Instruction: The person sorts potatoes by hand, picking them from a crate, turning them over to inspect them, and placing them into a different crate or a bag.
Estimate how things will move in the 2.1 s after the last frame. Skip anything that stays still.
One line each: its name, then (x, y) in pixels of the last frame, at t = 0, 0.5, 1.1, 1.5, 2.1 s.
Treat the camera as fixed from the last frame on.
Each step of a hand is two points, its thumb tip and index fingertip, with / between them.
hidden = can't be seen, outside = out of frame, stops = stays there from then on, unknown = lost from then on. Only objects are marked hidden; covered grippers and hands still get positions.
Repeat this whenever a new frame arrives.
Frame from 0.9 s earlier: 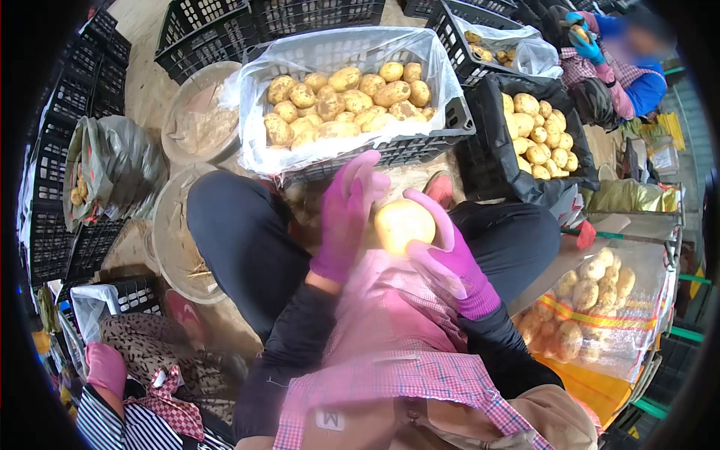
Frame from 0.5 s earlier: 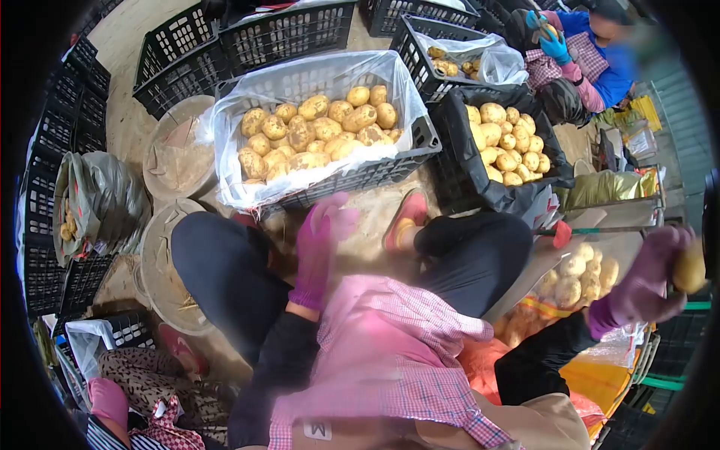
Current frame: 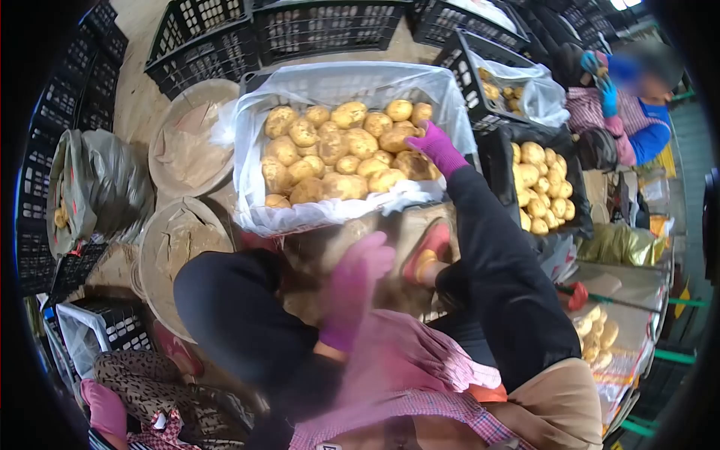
large oval potato with dirt spots: (399, 138) (394, 140) (394, 281) (385, 283) (391, 276)
left hand: (366, 251)/(382, 238) (372, 244)/(369, 221) (380, 281)/(378, 253) (385, 310)/(371, 271) (372, 276)/(360, 242)
right hand: (405, 138)/(416, 122) (408, 159)/(413, 121) (420, 280)/(422, 253) (411, 283)/(413, 252) (401, 304)/(408, 250)

